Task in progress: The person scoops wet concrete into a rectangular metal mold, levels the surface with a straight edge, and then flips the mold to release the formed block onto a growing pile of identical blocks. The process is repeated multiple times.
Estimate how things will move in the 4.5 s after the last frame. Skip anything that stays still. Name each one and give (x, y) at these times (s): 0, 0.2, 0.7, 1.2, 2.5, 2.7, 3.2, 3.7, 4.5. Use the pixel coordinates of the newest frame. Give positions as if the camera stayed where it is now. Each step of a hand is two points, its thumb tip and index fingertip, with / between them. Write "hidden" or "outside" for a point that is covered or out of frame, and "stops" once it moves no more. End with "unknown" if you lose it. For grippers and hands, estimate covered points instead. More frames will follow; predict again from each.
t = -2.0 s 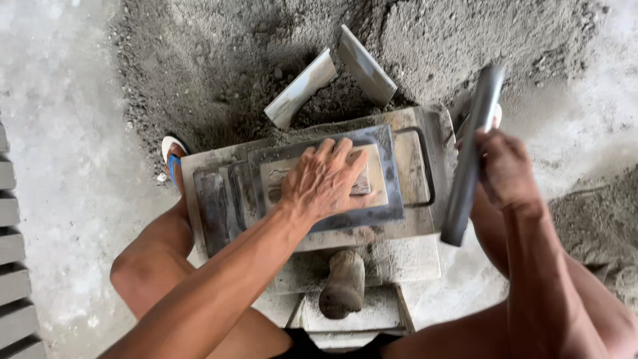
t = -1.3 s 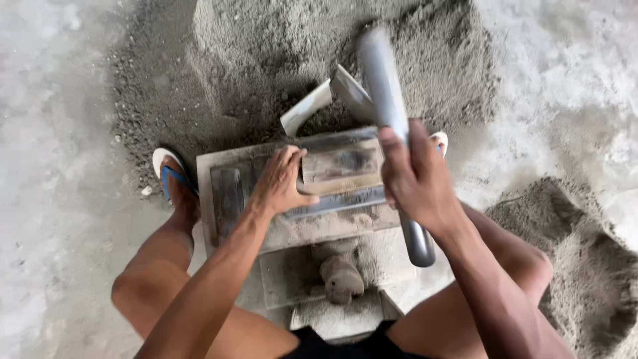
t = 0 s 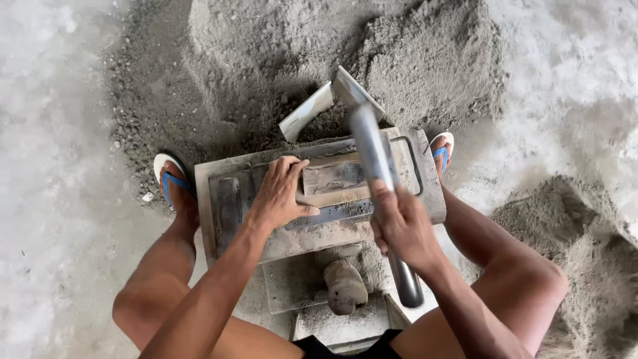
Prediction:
steel pipe: (386, 206) (374, 205) (416, 194) (396, 177) (398, 220) stops
wooden press block with handle: (329, 182) (334, 184) (335, 184) (328, 176) hidden hidden (211, 323) stops
flat rectangular steel trowel: hidden hidden hidden hidden hidden hidden hidden (534, 301) (493, 326)
left hand: (316, 218)/(306, 172) (323, 217)/(309, 171) (360, 206)/(349, 170) (342, 193)/(329, 168) (211, 201)/(199, 173) (322, 187)/(315, 156) (367, 182)/(345, 160) (597, 234)/(559, 229) (637, 308)/(600, 296)
right hand: (385, 195)/(371, 214) (379, 204)/(364, 212) (430, 193)/(427, 210) (385, 201)/(372, 182) (276, 231)/(277, 210) (356, 201)/(373, 173) (353, 131)/(359, 112) (548, 270)/(555, 278) (487, 312)/(483, 313)

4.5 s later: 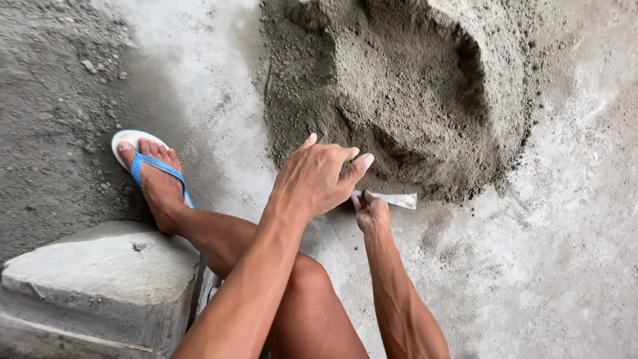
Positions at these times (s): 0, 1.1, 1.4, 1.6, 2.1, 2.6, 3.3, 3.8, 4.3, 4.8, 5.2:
flat rectangular steel trowel: (384, 199) outside outside outside outside outside outside outside outside outside outside
left hand: (374, 163)/(356, 159) outside outside outside outside outside outside outside outside outside outside
right hand: (367, 196)/(367, 196) outside outside outside outside outside outside outside outside outside outside

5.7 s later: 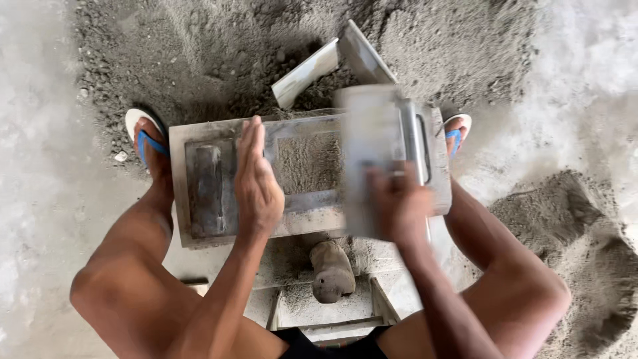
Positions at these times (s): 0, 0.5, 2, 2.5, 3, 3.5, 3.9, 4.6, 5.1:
steel pipe: (414, 150) (414, 150) (414, 150) (414, 150) (414, 150) (414, 150) (414, 150) (414, 190) (414, 190)
dark metal press plate with handle: (209, 189) (209, 189) (209, 189) (209, 189) (207, 181) (178, 116) (162, 115) (345, 169) (341, 166)
flat rectangular steel trowel: (371, 162) (399, 172) (572, 307) stops
left hand: (261, 171)/(261, 135) (337, 172)/(342, 142) (450, 75)/(453, 76) (244, 134)/(246, 122) (217, 169)/(190, 177) (200, 111)/(189, 104) (195, 127)/(176, 107) (368, 190)/(360, 160) (372, 188)/(365, 151)
right hand: (373, 181)/(391, 177) (422, 182)/(449, 176) (434, 113)/(413, 103) (304, 146)/(308, 157) (252, 177)/(248, 166) (242, 111)/(240, 106) (366, 127)/(361, 113) (443, 186)/(428, 193) (450, 182)/(440, 179)

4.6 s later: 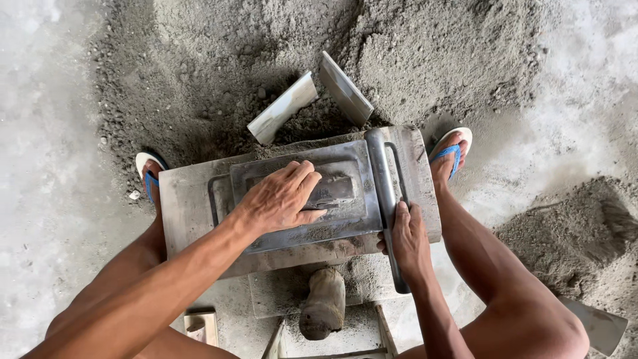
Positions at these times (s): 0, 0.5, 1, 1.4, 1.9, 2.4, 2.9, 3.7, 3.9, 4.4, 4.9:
steel pipe: (387, 209) (388, 210) (359, 213) (300, 254) (305, 235) (330, 245) (303, 251) (328, 241) (321, 257) (313, 244) (416, 206)
dark metal press plate with handle: (309, 194) (305, 192) (298, 194) (287, 208) (292, 201) (297, 198) (295, 202) (297, 200) (298, 204) (300, 196) (305, 202)
left hand: (322, 219)/(313, 188) (326, 217)/(318, 179) (324, 221)/(313, 168) (279, 248)/(259, 191) (282, 245)/(261, 189) (285, 240)/(263, 187) (280, 243)/(260, 187) (282, 243)/(261, 190) (284, 242)/(261, 188) (283, 242)/(262, 188) (212, 185)/(212, 184)
right hand: (405, 208)/(397, 214) (413, 204)/(409, 198) (343, 199)/(355, 180) (268, 227)/(288, 244) (299, 242)/(286, 246) (313, 219)/(319, 245) (291, 241)/(311, 244) (314, 224)/(317, 244) (297, 229)/(307, 261) (299, 238)/(310, 250) (401, 187)/(413, 215)

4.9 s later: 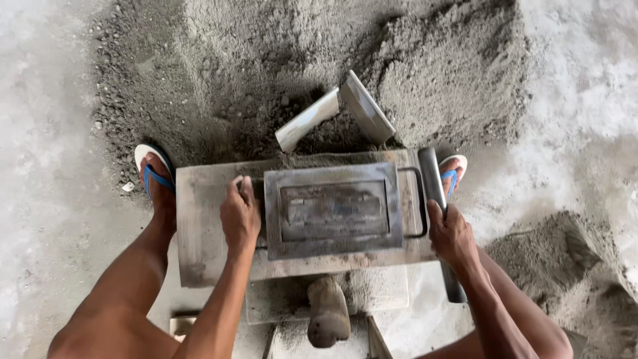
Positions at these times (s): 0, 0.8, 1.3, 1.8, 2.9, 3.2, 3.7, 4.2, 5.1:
steel pipe: (441, 224) (422, 210) (422, 210) (422, 210) (422, 210) (422, 210) (422, 210) (422, 210) hidden
rectangular metal mold with side handles: (333, 210) (332, 221) (348, 344) (331, 294) (328, 285) (328, 285) (328, 285) (328, 285) hidden
dark metal press plate with handle: (333, 210) (331, 227) (347, 350) outside (345, 354) (248, 264) (201, 240) (215, 233) hidden
left hand: (247, 185)/(241, 184) (265, 173)/(256, 191) (256, 311)/(258, 329) (266, 289)/(269, 298) outside/(362, 344) (275, 267)/(247, 254) (229, 245)/(204, 242) (275, 315)/(300, 321) unknown
right hand: (429, 206)/(435, 232) (421, 228)/(410, 232) (442, 297)/(426, 309) (396, 280)/(393, 285) outside (281, 266)/(272, 239) (284, 239)/(273, 210) (397, 303)/(394, 312) unknown

